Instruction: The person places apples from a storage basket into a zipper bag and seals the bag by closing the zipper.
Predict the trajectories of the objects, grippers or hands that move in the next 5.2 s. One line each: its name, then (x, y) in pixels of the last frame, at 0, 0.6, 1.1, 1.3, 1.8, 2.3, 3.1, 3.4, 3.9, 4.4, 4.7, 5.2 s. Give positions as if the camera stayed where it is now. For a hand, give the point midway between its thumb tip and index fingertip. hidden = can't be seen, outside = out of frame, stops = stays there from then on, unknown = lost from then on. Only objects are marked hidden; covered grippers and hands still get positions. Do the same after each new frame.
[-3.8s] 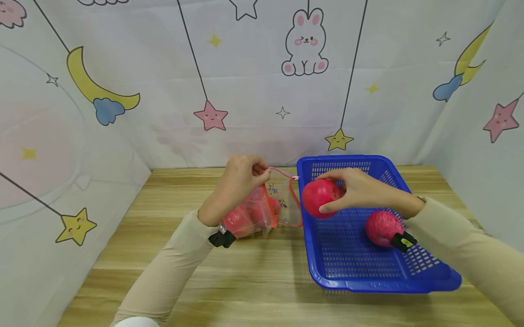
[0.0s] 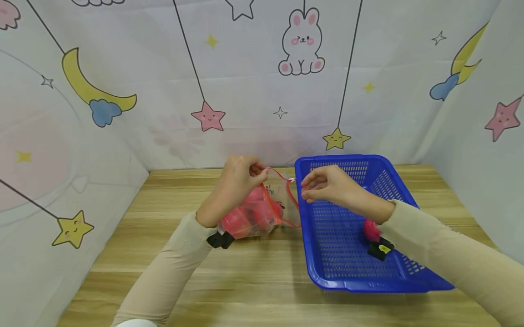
striped pink-red apple: (373, 231) (373, 231) (373, 231) (373, 231) (373, 231) (373, 231) (373, 231) (373, 231) (373, 231) (386, 232) stops
right hand: (298, 192) (302, 191) (308, 191) (310, 191) (316, 190) (327, 192) (343, 196) (348, 201) (353, 210) (361, 219) (369, 225) (372, 230)

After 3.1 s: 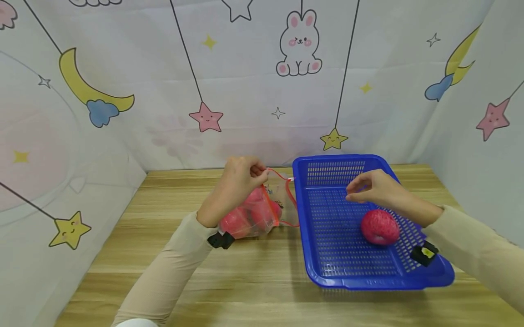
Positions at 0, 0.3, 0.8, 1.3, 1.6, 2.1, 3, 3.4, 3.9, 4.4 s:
striped pink-red apple: (380, 227) (380, 227) (380, 227) (381, 228) (381, 228) (379, 230) (367, 222) (351, 209) (327, 198) (312, 194)
right hand: (340, 195) (345, 201) (351, 209) (358, 218) (366, 224) (369, 229) (355, 220) (339, 208) (318, 196) (304, 191)

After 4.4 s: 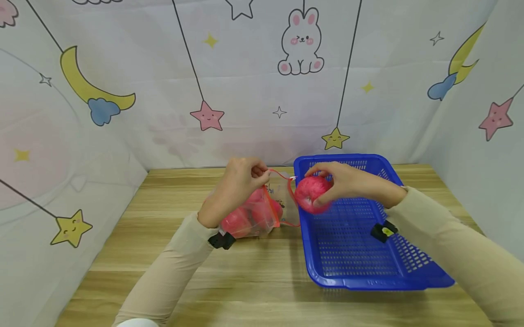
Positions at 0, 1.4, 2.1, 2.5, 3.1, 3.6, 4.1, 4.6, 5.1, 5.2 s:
striped pink-red apple: (314, 194) (285, 206) (282, 206) (274, 199) (259, 194) stops
right hand: (305, 191) (288, 201) (286, 202) (281, 201) (277, 202) (287, 193) (294, 182) (294, 176) stops

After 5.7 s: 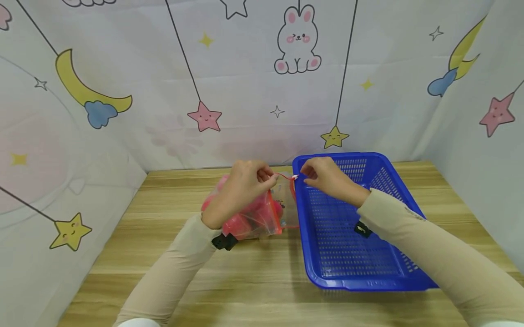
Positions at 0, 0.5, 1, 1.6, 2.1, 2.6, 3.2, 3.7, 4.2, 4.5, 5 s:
left hand: (270, 178) (265, 173) (271, 172) (275, 167) (283, 168) (287, 188) (283, 225) (278, 236) (274, 233) (272, 231) (268, 225)

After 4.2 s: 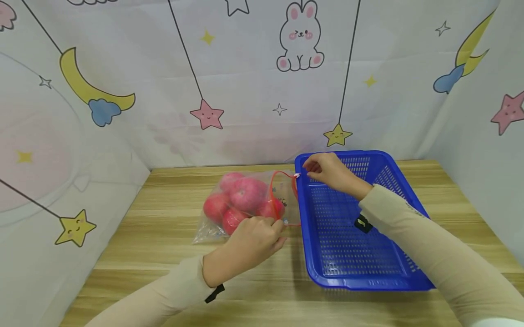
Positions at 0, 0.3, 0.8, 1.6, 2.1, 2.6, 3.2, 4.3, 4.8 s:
smooth red apple: (271, 209) (271, 209) (271, 209) (271, 209) (266, 207) (262, 210) (257, 208) (252, 217) (247, 217)
striped pink-red apple: (247, 193) (247, 193) (247, 193) (247, 193) (240, 191) (233, 189) (229, 186) (227, 196) (224, 194)
left hand: (275, 231) (273, 229) (270, 223) (266, 223) (266, 221) (258, 221) (238, 209) (191, 194) (175, 195)
right hand: (301, 171) (299, 172) (296, 174) (292, 175) (291, 173) (290, 171) (289, 163) (290, 152) (299, 156)

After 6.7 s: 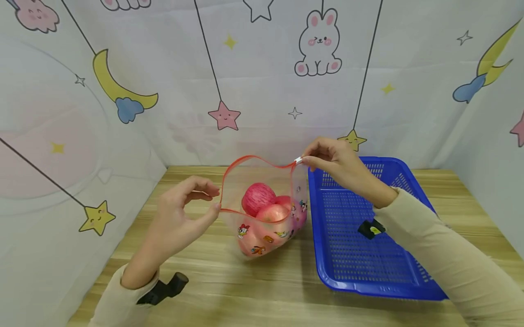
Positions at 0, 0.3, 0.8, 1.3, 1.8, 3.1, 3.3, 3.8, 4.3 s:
smooth red apple: (273, 221) (289, 228) (293, 226) (290, 229) (286, 229) (270, 230) (269, 230) (267, 230) (263, 227)
striped pink-red apple: (259, 199) (259, 211) (261, 217) (257, 220) (254, 219) (255, 206) (254, 207) (252, 207) (249, 203)
clear zipper bag with red seal: (265, 207) (278, 221) (282, 224) (279, 227) (275, 227) (264, 217) (263, 218) (262, 218) (256, 214)
left hand: (216, 196) (233, 182) (269, 167) (283, 170) (277, 168) (268, 167) (268, 167) (264, 166) (260, 163)
right hand: (298, 160) (294, 164) (292, 165) (286, 165) (280, 166) (270, 161) (269, 162) (268, 163) (263, 159)

